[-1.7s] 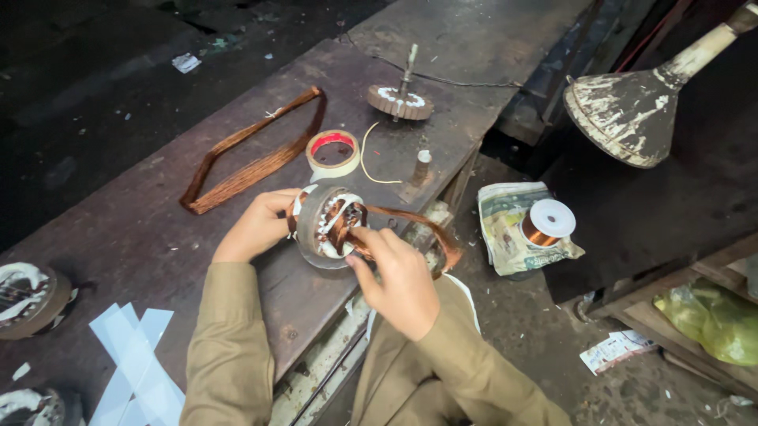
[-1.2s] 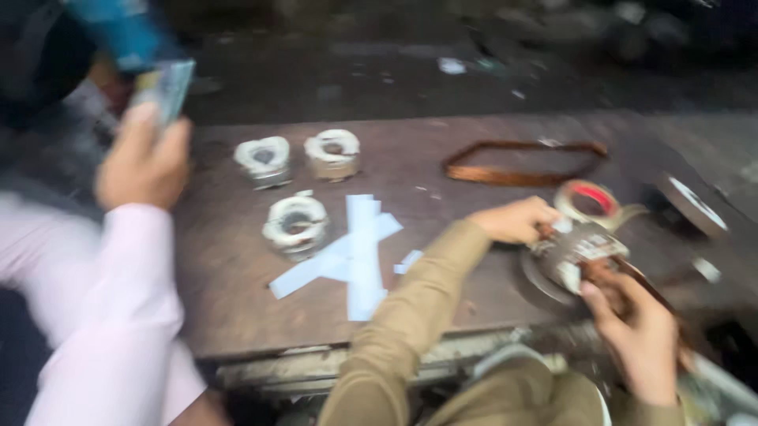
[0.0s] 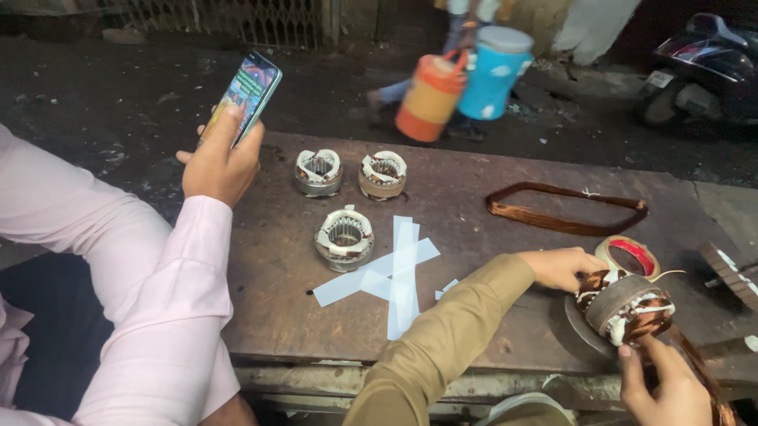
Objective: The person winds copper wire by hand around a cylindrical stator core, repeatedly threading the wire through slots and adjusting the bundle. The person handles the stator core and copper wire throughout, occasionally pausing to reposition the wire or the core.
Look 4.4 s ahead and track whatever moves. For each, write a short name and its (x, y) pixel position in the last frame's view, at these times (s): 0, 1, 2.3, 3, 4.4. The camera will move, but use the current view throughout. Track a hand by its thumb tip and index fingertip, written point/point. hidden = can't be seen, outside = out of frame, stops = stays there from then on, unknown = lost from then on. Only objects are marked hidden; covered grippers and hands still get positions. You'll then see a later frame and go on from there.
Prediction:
stator core with copper windings: (625, 306) (625, 307) (668, 306) (655, 306) (663, 307)
copper wire coil: (693, 361) (678, 346) (753, 359) outside outside
left hand: (609, 306)/(641, 300) (590, 292)/(636, 275) (630, 292)/(642, 284) (645, 294)/(656, 291) (644, 289)/(660, 289)
right hand: (623, 351)/(636, 335) (631, 342)/(641, 335) (698, 332)/(703, 327) (719, 334)/(723, 327) (706, 341)/(707, 336)

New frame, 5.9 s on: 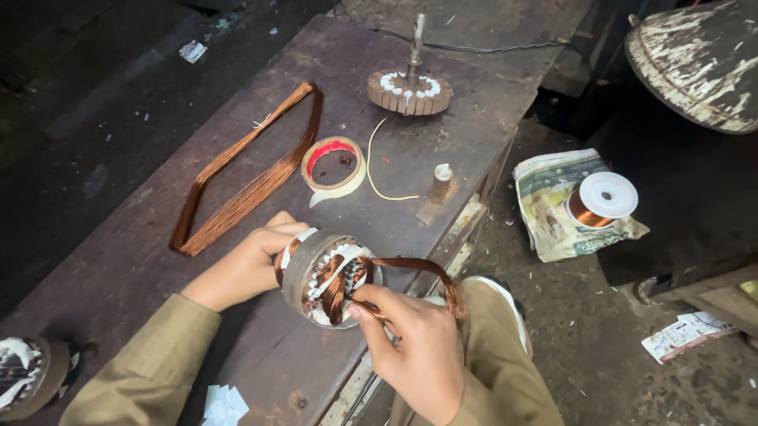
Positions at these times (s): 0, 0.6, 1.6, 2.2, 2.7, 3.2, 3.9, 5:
stator core with copper windings: (327, 276) (326, 278) (325, 281) (327, 280) (329, 281) (326, 283) (329, 287) (319, 297)
left hand: (312, 277)/(325, 256) (303, 281)/(319, 261) (303, 287)/(318, 267) (282, 286)/(306, 268) (300, 287)/(323, 279) (278, 292)/(302, 279) (282, 299)/(307, 268) outside
right hand: (355, 308)/(360, 296) (353, 312)/(357, 297) (345, 315)/(350, 306) (364, 326)/(353, 309) (368, 338)/(357, 316) (372, 345)/(361, 327) (378, 358)/(353, 327) outside

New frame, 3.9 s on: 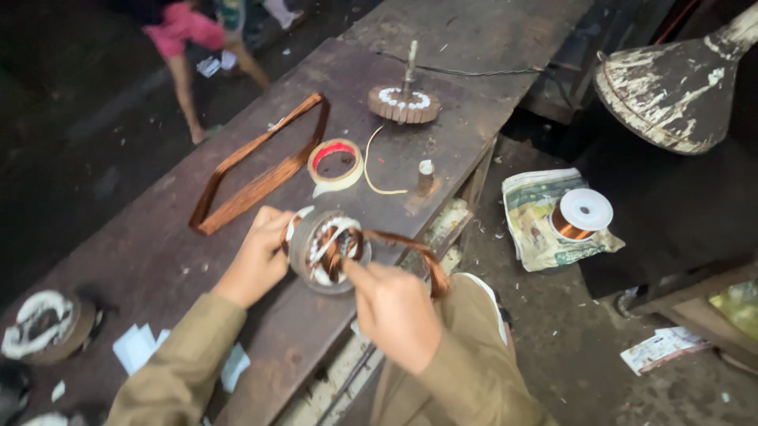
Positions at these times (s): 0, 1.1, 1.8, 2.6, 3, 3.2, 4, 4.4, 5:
small insulation paper piece: hidden outside outside outside outside (344, 376) hidden hidden hidden
left hand: (288, 251)/(309, 227) outside outside outside outside (312, 393)/(300, 374) (273, 254)/(278, 230) stops
right hand: (360, 287)/(342, 263) outside outside outside outside (361, 373)/(363, 367) (330, 280)/(335, 279) (346, 272)/(338, 266) (333, 267)/(336, 254)

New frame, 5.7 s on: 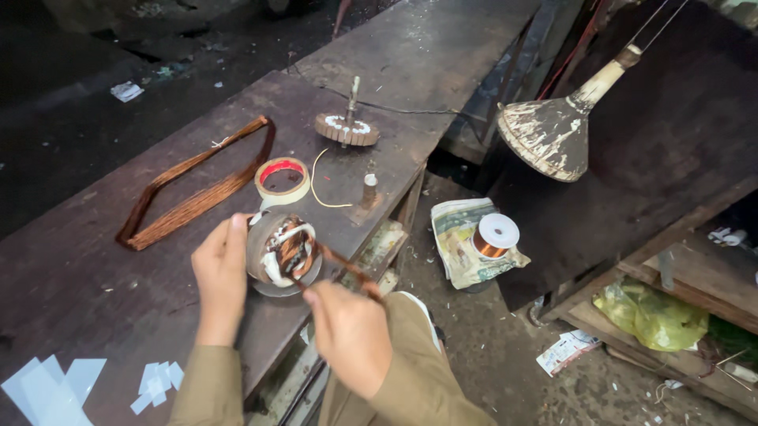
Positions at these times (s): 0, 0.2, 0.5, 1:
left hand: (238, 222)/(253, 223) (217, 207)/(242, 216) (255, 236)/(253, 230) (253, 242)/(251, 237)
right hand: (308, 295)/(312, 300) (309, 324)/(312, 296) (300, 319)/(298, 302) (331, 340)/(325, 320)

